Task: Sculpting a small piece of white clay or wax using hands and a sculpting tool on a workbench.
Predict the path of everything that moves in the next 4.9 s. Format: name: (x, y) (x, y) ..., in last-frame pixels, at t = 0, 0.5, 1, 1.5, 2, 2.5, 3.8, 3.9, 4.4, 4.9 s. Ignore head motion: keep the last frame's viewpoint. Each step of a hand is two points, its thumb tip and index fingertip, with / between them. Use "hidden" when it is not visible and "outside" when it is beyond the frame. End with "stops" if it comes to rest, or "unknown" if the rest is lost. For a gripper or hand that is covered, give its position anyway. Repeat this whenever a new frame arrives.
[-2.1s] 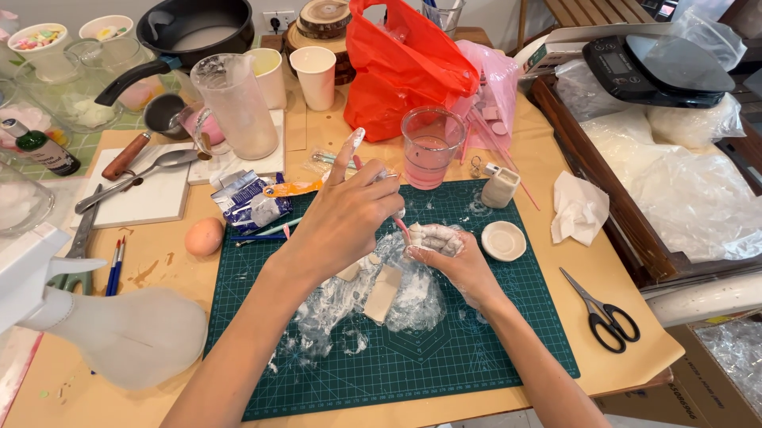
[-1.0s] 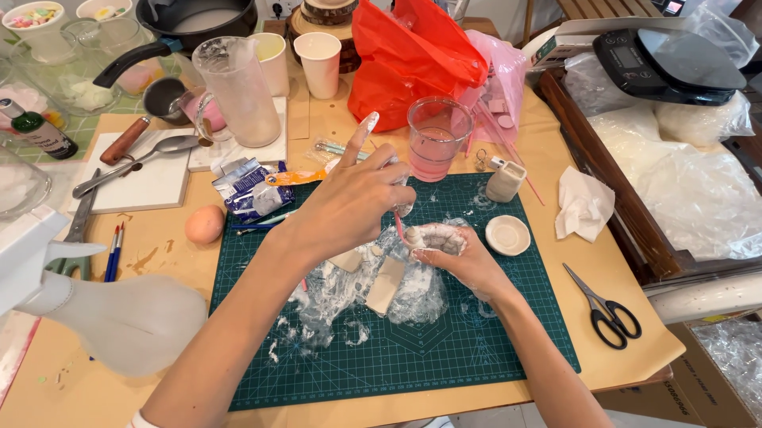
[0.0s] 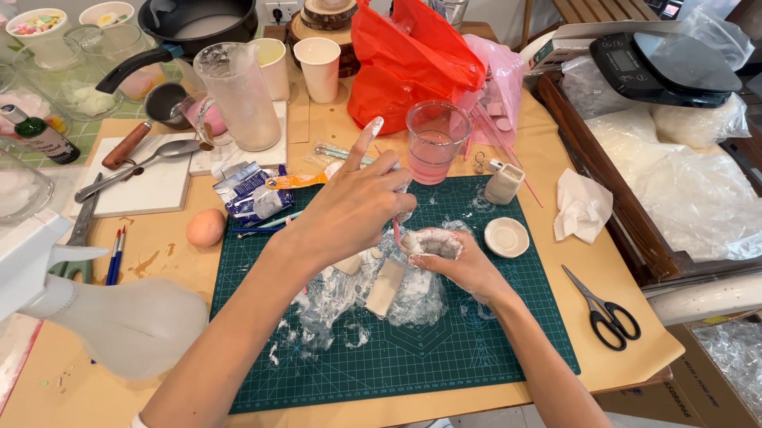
small white clay figure: (411, 244) (410, 243) (413, 238) (418, 230) (417, 228) (417, 230) (415, 236) stops
left hand: (378, 221)/(393, 221) (376, 217)/(393, 218) (365, 211)/(387, 208) (370, 220)/(376, 212) (369, 216)/(382, 209) (361, 219)/(380, 210) (364, 215)/(386, 211) (366, 216)/(387, 212) stops
right hand: (413, 262)/(404, 246) (413, 262)/(405, 246) (415, 257)/(408, 238) (428, 240)/(418, 222) (427, 239)/(416, 223) (424, 242)/(414, 224) (421, 247)/(412, 234) stops

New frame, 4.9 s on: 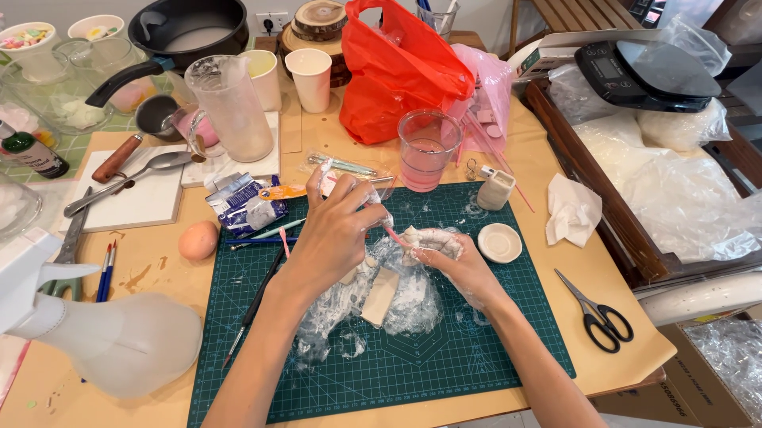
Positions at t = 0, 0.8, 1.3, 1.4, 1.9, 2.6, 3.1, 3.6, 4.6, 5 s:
pink curved sculpting tool: (385, 226) (383, 224) (384, 224) (385, 224) (386, 225) (386, 224) (363, 217) (384, 224) (321, 233) (359, 217)
small white clay figure: (411, 244) (412, 238) (412, 235) (413, 234) (417, 231) stops
left hand: (361, 230)/(382, 221) (361, 228)/(378, 218) (363, 232)/(379, 222) (364, 231)/(380, 218) (369, 237)/(390, 220) (369, 234)/(387, 219) (369, 225)/(381, 212) (373, 241)/(387, 226) (344, 212)/(351, 200) (361, 215)/(351, 213)
right hand: (418, 255)/(408, 239) (419, 252)/(409, 232) (420, 250)/(410, 227) stops

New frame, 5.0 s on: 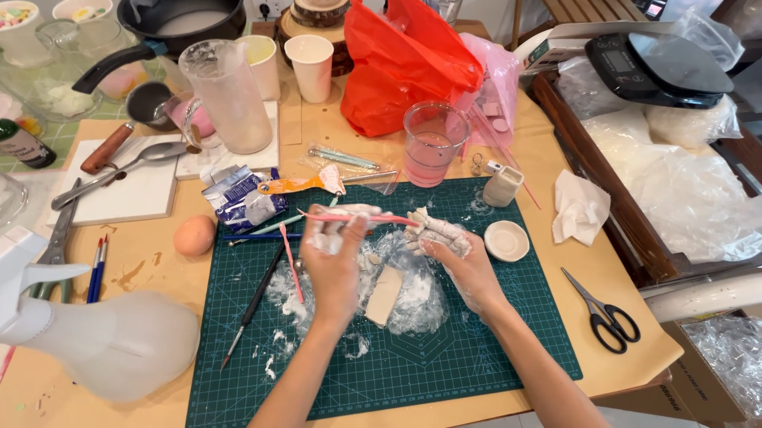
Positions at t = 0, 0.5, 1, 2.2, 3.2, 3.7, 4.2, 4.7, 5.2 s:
pink curved sculpting tool: (362, 218) (393, 245) (395, 251) (396, 248) (380, 239) (372, 236) (370, 230) stops
left hand: (364, 216)/(354, 213) (401, 246)/(394, 232) (407, 250)/(396, 247) (404, 251)/(399, 242) (389, 238)/(385, 228) (384, 235)/(378, 228) (378, 231)/(365, 225) (373, 226)/(360, 222) (367, 227)/(351, 214)

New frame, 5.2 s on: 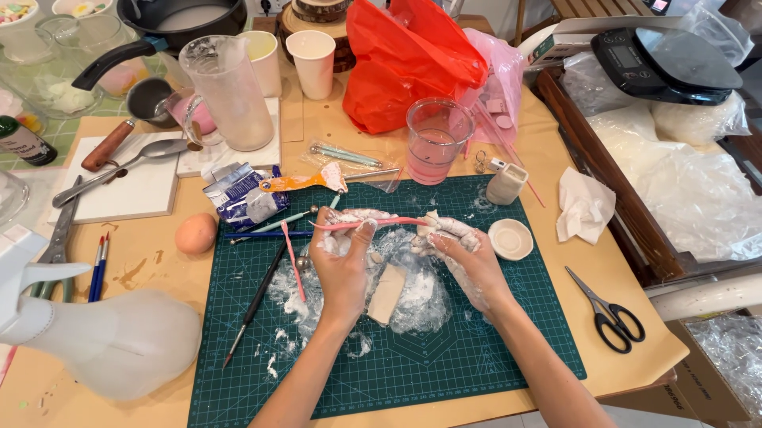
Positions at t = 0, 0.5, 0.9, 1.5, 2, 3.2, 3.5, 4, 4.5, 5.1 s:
small white clay figure: (426, 229) (426, 230) (426, 231) (426, 232) (424, 234) (420, 241) (419, 242) (417, 244) stops
right hand: (435, 238)/(423, 223) (436, 238)/(424, 222) (438, 238)/(424, 224) (437, 239)/(424, 226) (435, 241)/(422, 227) (431, 247)/(418, 236) (430, 248)/(417, 236) (429, 253)/(419, 239) stops

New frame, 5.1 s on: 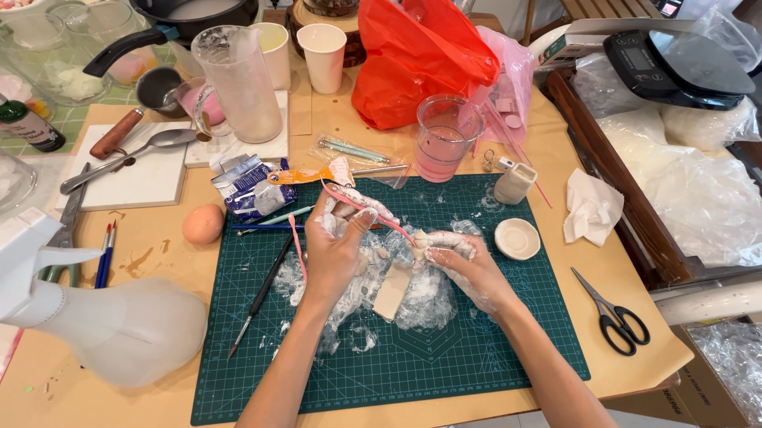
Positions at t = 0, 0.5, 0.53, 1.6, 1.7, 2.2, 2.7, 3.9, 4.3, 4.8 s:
pink curved sculpting tool: (371, 212) (374, 213) (374, 213) (372, 219) (374, 220) (368, 216) (368, 216) (328, 205) (334, 242) (334, 242)
small white clay figure: (420, 245) (420, 244) (420, 244) (426, 234) (426, 234) (424, 233) (426, 233) (459, 202) (453, 211) (450, 211)
left hand: (374, 209)/(368, 194) (376, 210)/(370, 197) (376, 210)/(370, 196) (376, 217)/(364, 209) (376, 220)/(363, 209) (370, 213)/(358, 208) (369, 214)/(357, 207) (340, 218)/(324, 206) (432, 223)/(427, 200) (450, 223)/(443, 206)
right hand: (433, 254)/(424, 242) (435, 258)/(426, 237) (435, 258)/(426, 237) (443, 248)/(426, 227) (444, 249)/(425, 227) (444, 248)/(426, 226) (445, 248)/(426, 223) (513, 201)/(455, 198) (506, 205)/(450, 205) (501, 207)/(447, 209)

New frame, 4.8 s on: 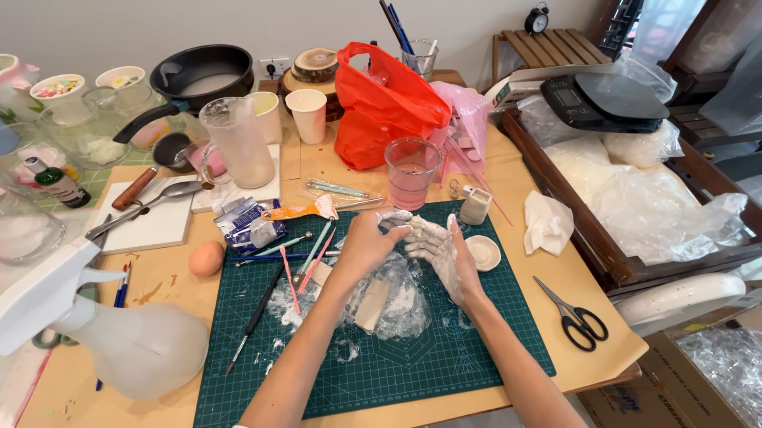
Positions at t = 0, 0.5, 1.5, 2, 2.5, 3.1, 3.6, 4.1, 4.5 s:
pink curved sculpting tool: (317, 259) (317, 259) (314, 257) (329, 237) (345, 221) (342, 228) (347, 230) stops
small white clay figure: (412, 224) (415, 222) (416, 226) (408, 226) (406, 230) (404, 235) (399, 242) stops
left hand: (409, 232)/(405, 219) (411, 232)/(410, 219) (325, 241)/(313, 243) (326, 250)/(317, 248) (357, 218)/(353, 220) (354, 232)/(357, 231) (360, 232)/(364, 237) (364, 235)/(363, 241) (365, 238)/(361, 241)
right hand: (455, 217)/(412, 224) (453, 217)/(415, 221) (439, 223)/(413, 226) (421, 236)/(407, 228) (409, 242)/(402, 230) (410, 244)/(401, 232) (404, 249)/(395, 240) stops

